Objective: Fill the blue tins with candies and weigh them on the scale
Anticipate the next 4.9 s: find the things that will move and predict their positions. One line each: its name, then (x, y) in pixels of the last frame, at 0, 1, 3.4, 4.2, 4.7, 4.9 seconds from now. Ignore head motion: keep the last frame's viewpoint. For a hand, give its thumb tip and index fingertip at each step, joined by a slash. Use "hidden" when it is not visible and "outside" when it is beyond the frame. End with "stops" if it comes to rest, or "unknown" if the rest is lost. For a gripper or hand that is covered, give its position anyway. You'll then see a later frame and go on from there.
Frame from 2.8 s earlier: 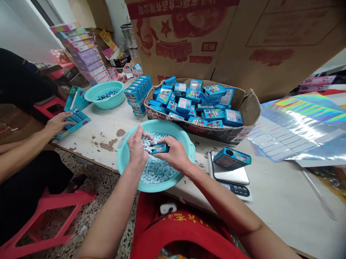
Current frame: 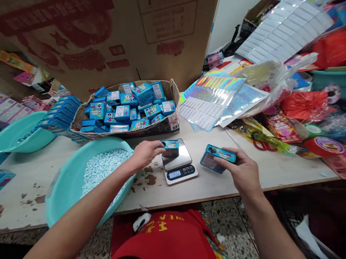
blue candy tin: (217, 158) (128, 174) hidden (174, 151) stops
blue candy tin: (170, 148) (109, 162) (49, 173) stops
left hand: (166, 150)/(164, 150) (55, 174)/(80, 173) unknown
right hand: (216, 158)/(222, 149) (89, 180)/(84, 170) (91, 131)/(91, 118) (177, 156)/(182, 142) (155, 110)/(155, 94) (158, 116)/(162, 108)

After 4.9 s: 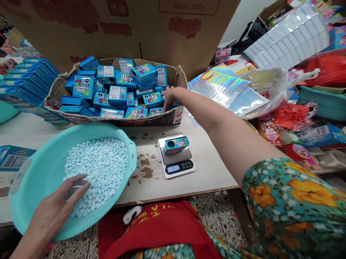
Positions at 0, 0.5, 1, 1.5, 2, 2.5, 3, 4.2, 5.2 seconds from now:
blue candy tin: (176, 145) (176, 145) (176, 145) (160, 147) (96, 160) (103, 156) (175, 146) (177, 148) (141, 142)
blue candy tin: (172, 102) (184, 80) (208, 147) (211, 148) stops
left hand: (90, 183)/(89, 178) (117, 167)/(115, 159) unknown
right hand: (159, 106)/(164, 97) (181, 81)/(185, 65) (202, 155)/(206, 136) (153, 158)/(157, 146) (91, 175)/(96, 165) (99, 172)/(104, 159) (171, 153)/(178, 143) (199, 151)/(201, 145) (139, 153)/(135, 140)

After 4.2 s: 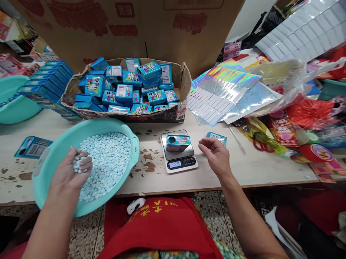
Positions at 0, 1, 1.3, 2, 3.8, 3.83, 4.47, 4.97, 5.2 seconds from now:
blue candy tin: (178, 142) (141, 135) (105, 141) (104, 143) (170, 131) (175, 134) (181, 139) stops
blue candy tin: (217, 139) (217, 139) (217, 139) (217, 139) (235, 152) (235, 153) (242, 165) stops
left hand: (76, 148)/(78, 153) (87, 134)/(111, 126) (61, 147)/(76, 138) (75, 159)/(72, 137) (167, 137)/(166, 121) (173, 140)/(174, 124) (123, 162)/(121, 158) (113, 155)/(110, 162) (109, 155)/(110, 160)
right hand: (200, 145)/(202, 140) (138, 143)/(134, 130) (100, 149)/(91, 138) (87, 155)/(94, 141) (256, 148)/(238, 139) (256, 149)/(238, 140) (264, 162)/(246, 150) (262, 160)/(242, 149) (261, 160)/(242, 149)

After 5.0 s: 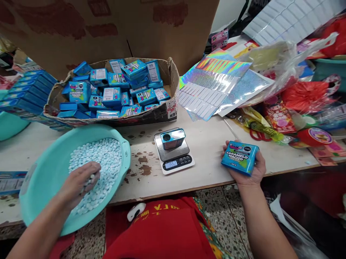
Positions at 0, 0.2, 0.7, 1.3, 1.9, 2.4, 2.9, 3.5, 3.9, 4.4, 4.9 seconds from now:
blue candy tin: (173, 139) (173, 139) (165, 138) outside outside outside hidden hidden hidden hidden hidden
blue candy tin: (240, 157) (239, 158) (210, 161) (145, 168) (84, 155) (80, 160) (63, 183) (65, 176) (64, 176) (72, 166) (76, 156)
left hand: (102, 164)/(100, 172) (97, 164)/(99, 170) (162, 141)/(161, 132) (13, 153)/(5, 164) (105, 186)/(98, 178) (76, 179)/(78, 175) (3, 167)/(21, 172) outside/(25, 164) (1, 159)/(26, 161) (78, 161)/(84, 159) (100, 200)/(103, 192)

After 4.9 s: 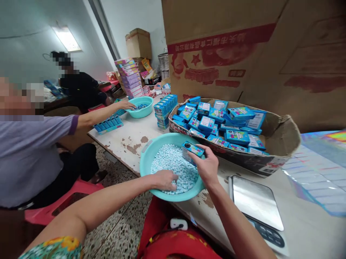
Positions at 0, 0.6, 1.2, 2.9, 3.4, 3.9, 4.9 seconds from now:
blue candy tin: (193, 153) (182, 170) (179, 161) (260, 186) stops
blue candy tin: (241, 114) (241, 114) (241, 114) (241, 114) (241, 113) (235, 123) (181, 159)
left hand: (176, 189)/(176, 184) (166, 145)/(165, 145) (167, 138)/(166, 141) (183, 183)/(174, 169) (187, 184)/(188, 182) unknown
right hand: (188, 152)/(194, 146) (173, 170)/(178, 162) (172, 164)/(176, 156) (269, 185)/(277, 178) (238, 122)/(236, 104) (241, 124)/(242, 120) (177, 165)/(181, 158)

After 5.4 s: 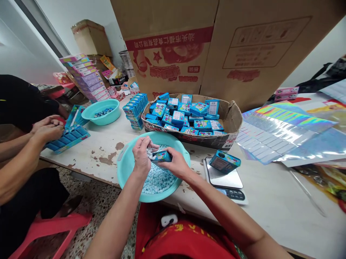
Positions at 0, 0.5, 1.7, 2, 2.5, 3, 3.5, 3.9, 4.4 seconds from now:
blue candy tin: (225, 162) (225, 162) (225, 162) (225, 162) (225, 162) (225, 162) (225, 162) (225, 162) (216, 159)
blue candy tin: (160, 157) (173, 150) (156, 159) (157, 158) (159, 157) (172, 156) (295, 181) (284, 190) (284, 188)
left hand: (151, 137)/(151, 143) (168, 161)/(166, 156) (141, 139)/(140, 144) (141, 136)/(142, 142) (143, 133)/(145, 144) (156, 161)/(151, 162) unknown
right hand: (157, 163)/(160, 155) (170, 153)/(173, 144) (153, 165)/(155, 157) (153, 164)/(155, 156) (156, 161)/(158, 154) (173, 163)/(176, 152) (294, 182)/(306, 178) (280, 190)/(309, 186) (219, 163)/(223, 154)

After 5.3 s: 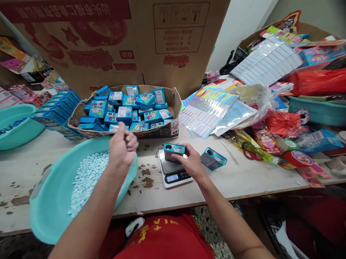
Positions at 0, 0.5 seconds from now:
left hand: (121, 120)/(126, 134) (102, 171)/(98, 177)
right hand: (172, 155)/(177, 147) (208, 162)/(211, 155)

